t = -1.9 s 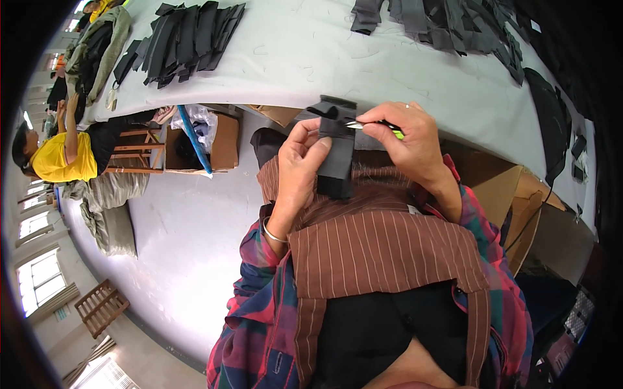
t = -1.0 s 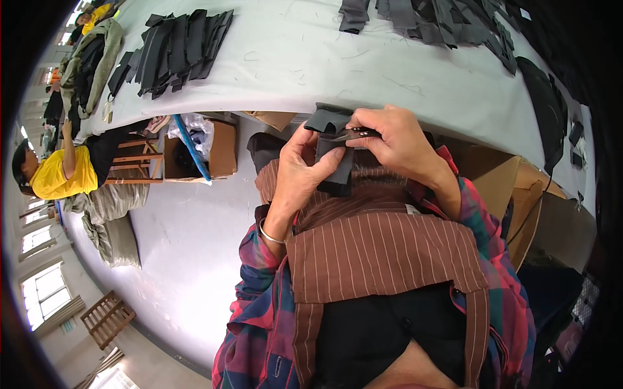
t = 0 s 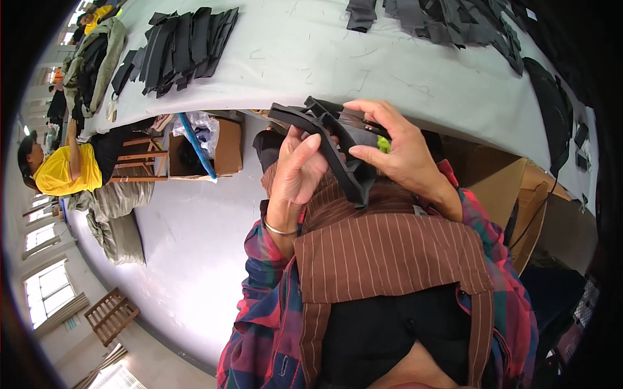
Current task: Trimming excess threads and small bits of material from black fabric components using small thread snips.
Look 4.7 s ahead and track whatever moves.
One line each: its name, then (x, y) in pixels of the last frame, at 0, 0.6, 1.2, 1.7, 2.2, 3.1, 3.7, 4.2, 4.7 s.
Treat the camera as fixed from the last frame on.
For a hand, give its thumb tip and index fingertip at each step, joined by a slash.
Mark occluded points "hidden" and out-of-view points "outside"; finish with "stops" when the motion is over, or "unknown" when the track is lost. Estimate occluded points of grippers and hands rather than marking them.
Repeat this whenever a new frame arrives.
black thread snips with neon green cord: (366, 124) (370, 115) (379, 131) (369, 132) (357, 132) (378, 119) (379, 152) (373, 152) (370, 153)
black fabric strip with folded tabs: (329, 141) (316, 125) (307, 118) (309, 119) (311, 123) (328, 144) (334, 160) (336, 160) (339, 161)
left hand: (313, 139)/(316, 113) (331, 140)/(324, 116) (323, 131)/(300, 105) (322, 133)/(300, 100) (333, 142)/(310, 115) (315, 141)/(309, 129) (341, 160)/(332, 133) (345, 162)/(336, 133) (348, 163)/(341, 134)
right hand: (356, 148)/(350, 111) (364, 124)/(358, 102) (379, 133)/(377, 122) (368, 133)/(371, 126) (357, 130)/(356, 127) (377, 120)/(371, 110) (374, 151)/(371, 144) (372, 152)/(371, 147) (368, 155)/(371, 149)

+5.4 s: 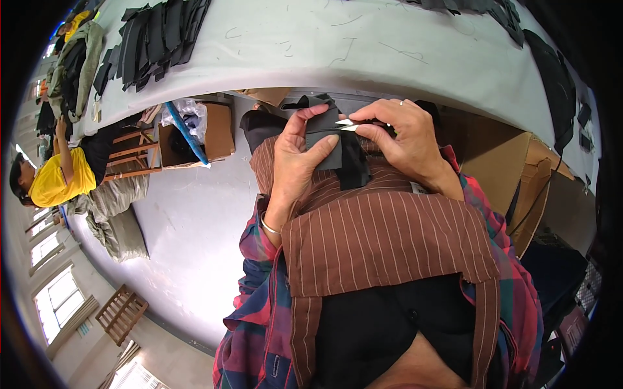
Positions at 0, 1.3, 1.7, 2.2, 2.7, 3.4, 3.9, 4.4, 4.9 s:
black thread snips with neon green cord: (363, 124) (382, 50) (365, 58) (349, 114) (366, 93) (364, 100) (346, 100) (353, 92) (339, 100)
black fabric strip with folded tabs: (326, 136) (337, 102) (330, 108) (324, 125) (327, 121) (324, 132) (325, 135) (317, 131) (308, 132)
left hand: (337, 138)/(326, 108) (346, 144)/(308, 99) (318, 102)/(326, 102) (305, 102)/(317, 103) (313, 103)/(319, 101) (320, 114)/(324, 119) (322, 116)/(326, 121) (311, 116)/(314, 121) (296, 112)/(301, 119)
right hand: (359, 127)/(361, 119) (348, 67)/(358, 71) (343, 69)/(346, 75) (345, 117)/(336, 107) (360, 112)/(353, 87) (367, 104)/(363, 95) (356, 102)/(351, 95) (350, 96)/(345, 88) (344, 102)/(333, 94)

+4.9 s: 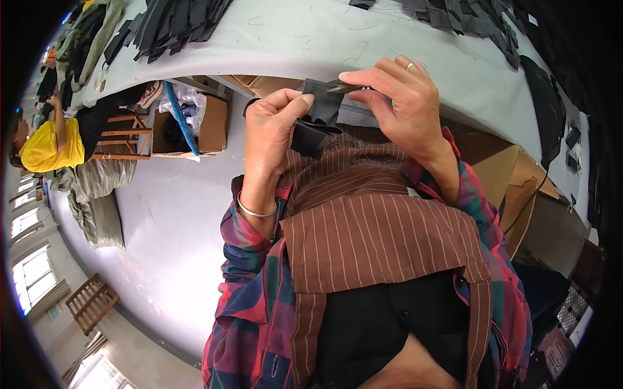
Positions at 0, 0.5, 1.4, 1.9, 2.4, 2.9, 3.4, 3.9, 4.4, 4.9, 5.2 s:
black thread snips with neon green cord: (352, 88) (386, 72) (361, 62) (374, 65) (379, 67) (430, 65) (386, 70) (371, 70) (383, 75) (381, 90) (409, 62)
black fabric strip with folded tabs: (317, 117) (310, 99) (339, 92) (335, 67) (343, 74) (351, 34) (350, 42) (355, 43) (355, 41) (362, 42) (364, 47)
left hand: (309, 96)/(312, 104) (310, 94)/(304, 88) (336, 76)/(333, 74) (334, 64)/(327, 65) (351, 70)/(346, 73) (343, 54)/(346, 44) (347, 66)/(338, 57) (350, 69)/(340, 58) (349, 62)/(333, 49) (355, 56)/(352, 48) (363, 57)/(357, 49)
right hand: (356, 93)/(349, 81) (373, 79)/(370, 62) (349, 64)/(352, 54) (365, 74)/(372, 53) (380, 78)/(387, 63) (420, 63)/(422, 51) (381, 72)/(382, 65) (373, 71)/(375, 63) (369, 77)/(368, 65) (382, 92)/(375, 74) (402, 67)/(405, 56)

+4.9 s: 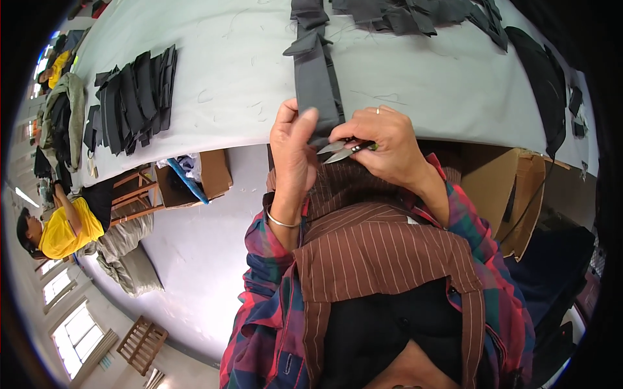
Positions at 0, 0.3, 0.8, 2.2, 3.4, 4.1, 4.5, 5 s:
black thread snips with neon green cord: (350, 147) (375, 104) (360, 115) (339, 117) (351, 129) (338, 131) (383, 112) (360, 122)
black fabric strip with folded tabs: (316, 92) (322, 98) (336, 108) (304, 115) (314, 106) stops
left hand: (313, 113)/(309, 101) (322, 113)/(313, 102) (338, 131)/(332, 117) (310, 124)/(283, 89) (320, 112)/(311, 88) stops
right hand: (353, 146)/(340, 133) (368, 112)/(369, 96) (355, 121)/(359, 110) (335, 124)/(322, 97) (350, 127)/(348, 116) (346, 124)/(333, 119) (381, 110)/(371, 102) (367, 123)/(362, 115)

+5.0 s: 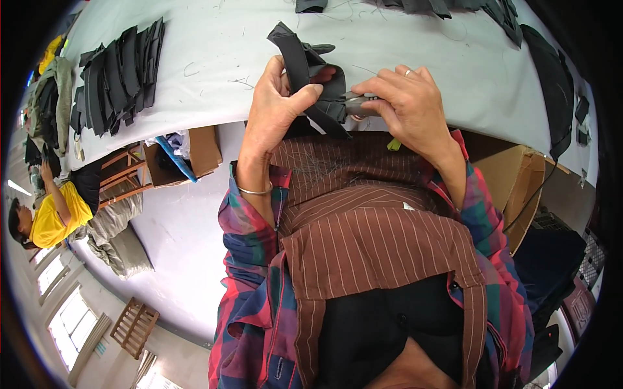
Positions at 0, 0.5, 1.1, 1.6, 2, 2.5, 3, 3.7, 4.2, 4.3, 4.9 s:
black thread snips with neon green cord: (361, 100) (358, 101) (346, 97) (343, 98) (365, 67) (391, 31) (322, 112) (387, 51) (389, 57) (389, 57) outside
black fabric strip with folded tabs: (310, 80) (311, 80) (310, 78) (308, 79) (309, 78) (305, 163) (96, 90) stops
black fabric strip with gray edge: hidden hidden hidden hidden hidden hidden hidden outside outside (260, 10) (286, 24)
dark gray seamed fabric strip: (311, 5) (311, 5) (311, 5) (311, 5) (311, 5) (311, 5) (311, 5) (311, 5) (337, 38) (338, 48) (329, 45)
right hand: (369, 101)/(365, 92) (365, 100)/(365, 96) (346, 100)/(345, 91) (344, 101)/(340, 92) (337, 100)/(340, 95) (384, 35)/(379, 25) (305, 115)/(303, 122) (375, 41)/(353, 52) (374, 49)/(351, 58) (373, 49)/(352, 59) outside

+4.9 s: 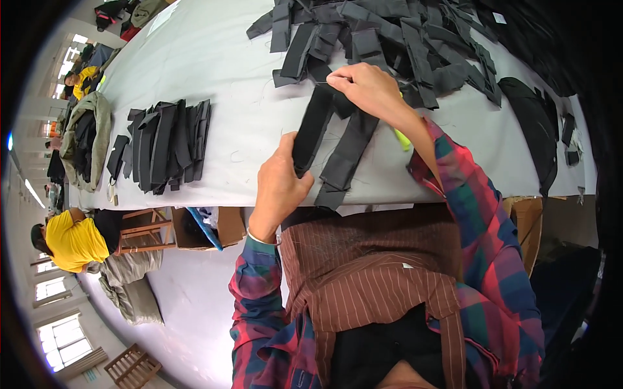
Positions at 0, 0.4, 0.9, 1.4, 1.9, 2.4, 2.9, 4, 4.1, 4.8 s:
black thread snips with neon green cord: (341, 82) (327, 104) (347, 135) (349, 161) (353, 154) (352, 201) (357, 185) (358, 196) (358, 197) (365, 196)
black fabric strip with gray edge: (312, 129) (307, 141) (312, 163) (330, 190) (335, 191) (333, 190) (338, 191) (327, 187) (328, 187) (330, 176)
left hand: (305, 170)/(296, 136) (311, 172)/(299, 139) (329, 206)/(317, 183) (333, 226)/(334, 195) (338, 228)/(338, 193) (340, 224)/(340, 196) (342, 227)/(342, 201) (333, 225)/(333, 195) (333, 225)/(334, 195) (301, 188)/(334, 178)
right hand: (332, 81)/(335, 80) (323, 106)/(324, 103) (344, 139)/(338, 130) (349, 167)/(351, 160) (355, 157)/(356, 153) (353, 204)/(355, 197) (357, 188)/(360, 183) (361, 199)/(361, 192) (360, 200)/(361, 192) (351, 208)/(351, 197)

